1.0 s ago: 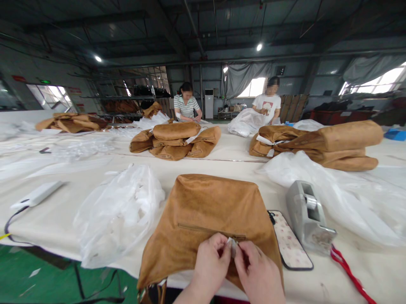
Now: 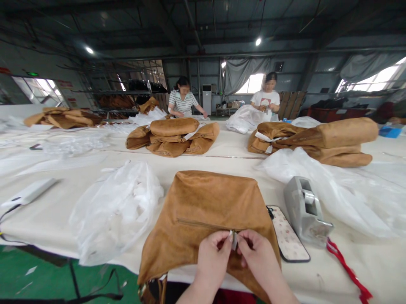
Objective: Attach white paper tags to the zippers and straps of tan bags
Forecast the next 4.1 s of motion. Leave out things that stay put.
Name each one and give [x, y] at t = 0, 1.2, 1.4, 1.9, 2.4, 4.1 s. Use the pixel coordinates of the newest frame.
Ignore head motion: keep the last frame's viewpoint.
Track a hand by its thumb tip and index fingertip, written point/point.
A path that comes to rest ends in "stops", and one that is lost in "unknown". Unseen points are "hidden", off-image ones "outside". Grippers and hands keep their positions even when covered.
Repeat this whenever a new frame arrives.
left hand: [231, 238]/[236, 240] [227, 236]/[233, 241] [224, 235]/[230, 239] [224, 249]/[228, 236] [224, 237]/[230, 241] [227, 242]/[232, 238]
right hand: [237, 236]/[237, 246] [230, 233]/[232, 253] [230, 232]/[228, 247] [230, 229]/[231, 247] [231, 229]/[232, 249] unknown

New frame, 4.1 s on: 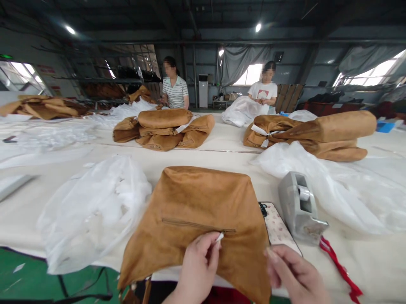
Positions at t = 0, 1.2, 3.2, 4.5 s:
small white paper tag: [219, 238] [221, 241] [226, 237] [230, 226]

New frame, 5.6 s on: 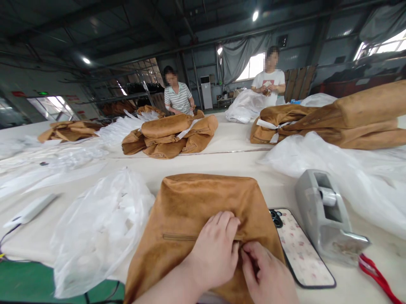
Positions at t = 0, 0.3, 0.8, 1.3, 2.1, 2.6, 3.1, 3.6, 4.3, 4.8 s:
tan suede bag: [206, 231] [202, 235] [194, 235] [191, 233] [191, 254] [191, 254] [191, 254] [191, 264] [211, 248] [214, 247]
long white paper strip: hidden hidden hidden hidden hidden hidden outside [115, 294] [161, 259] [161, 259]
left hand: [230, 242]/[236, 225] [214, 260]/[208, 217] [214, 253]/[209, 219] [212, 251]/[203, 217] [211, 250]/[203, 218] [207, 280]/[200, 238] outside outside/[121, 279] [166, 302]/[159, 253] [166, 296]/[160, 257]
right hand: [246, 254]/[244, 256] [240, 260]/[237, 251] [229, 255]/[228, 253] [239, 259]/[239, 258] outside unknown

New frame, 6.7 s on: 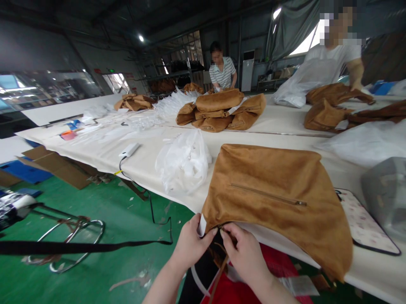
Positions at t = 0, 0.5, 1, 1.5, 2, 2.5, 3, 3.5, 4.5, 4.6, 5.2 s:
tan suede bag: [275, 196] [275, 199] [275, 198] [275, 200] [271, 202] [270, 202] [251, 200] [267, 200] [271, 200] stops
long white paper strip: [202, 225] [227, 202] [227, 199] [194, 231] [183, 275] [183, 281] [188, 286] [193, 275] [193, 277] [193, 274] [197, 264]
left hand: [214, 227]/[209, 229] [232, 224]/[224, 199] [234, 220]/[223, 195] [196, 232]/[190, 241] [182, 278]/[180, 286] [184, 282]/[181, 285] [192, 296]/[188, 293] [191, 283]/[190, 290] [193, 284]/[189, 292] [194, 280]/[190, 290] [198, 263]/[200, 269]
right hand: [225, 232]/[220, 234] [228, 232]/[221, 236] [214, 243]/[210, 246] [202, 295]/[201, 291] [216, 243]/[216, 244] [213, 244]/[215, 246] [212, 249]/[212, 250] [209, 253]/[209, 253] [213, 248]/[214, 249] [213, 248]/[213, 248] [201, 258]/[202, 254]

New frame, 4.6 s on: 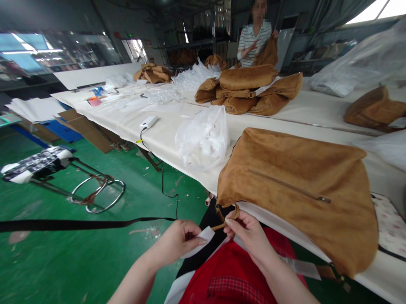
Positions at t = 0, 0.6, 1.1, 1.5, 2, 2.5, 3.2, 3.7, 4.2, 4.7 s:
long white paper strip: [205, 236] [209, 229] [200, 226] [205, 222] [210, 219] [220, 215] [217, 206] [218, 208] [218, 204] [218, 202]
left hand: [205, 241]/[201, 247] [210, 229]/[211, 234] [197, 223]/[200, 230] [202, 218]/[206, 226] [207, 214]/[209, 223] [216, 211]/[217, 221] [221, 204]/[222, 214] [220, 205]/[224, 212] [218, 199]/[220, 206] [219, 199]/[220, 207]
right hand: [227, 219]/[226, 220] [215, 225]/[214, 223] [207, 214]/[207, 219] [212, 213]/[213, 221] [223, 205]/[223, 211] [224, 204]/[226, 214] [221, 200]/[220, 209] [222, 199]/[226, 211] [222, 199]/[225, 209] [220, 200]/[218, 207]

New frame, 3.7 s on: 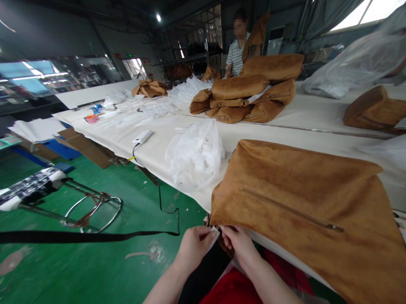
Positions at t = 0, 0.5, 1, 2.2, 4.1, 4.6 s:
tan suede bag: [304, 209] [305, 209] [303, 209] [303, 211] [290, 204] [290, 204]
long white paper strip: [214, 235] [214, 229] [215, 226] [216, 229] hidden [215, 232]
left hand: [217, 231]/[222, 239] [214, 223]/[217, 231] [215, 223]/[217, 232] [213, 250]/[218, 235] unknown
right hand: [219, 223]/[224, 237] [220, 222]/[224, 235] [216, 225]/[215, 232] [218, 224]/[217, 234] outside unknown

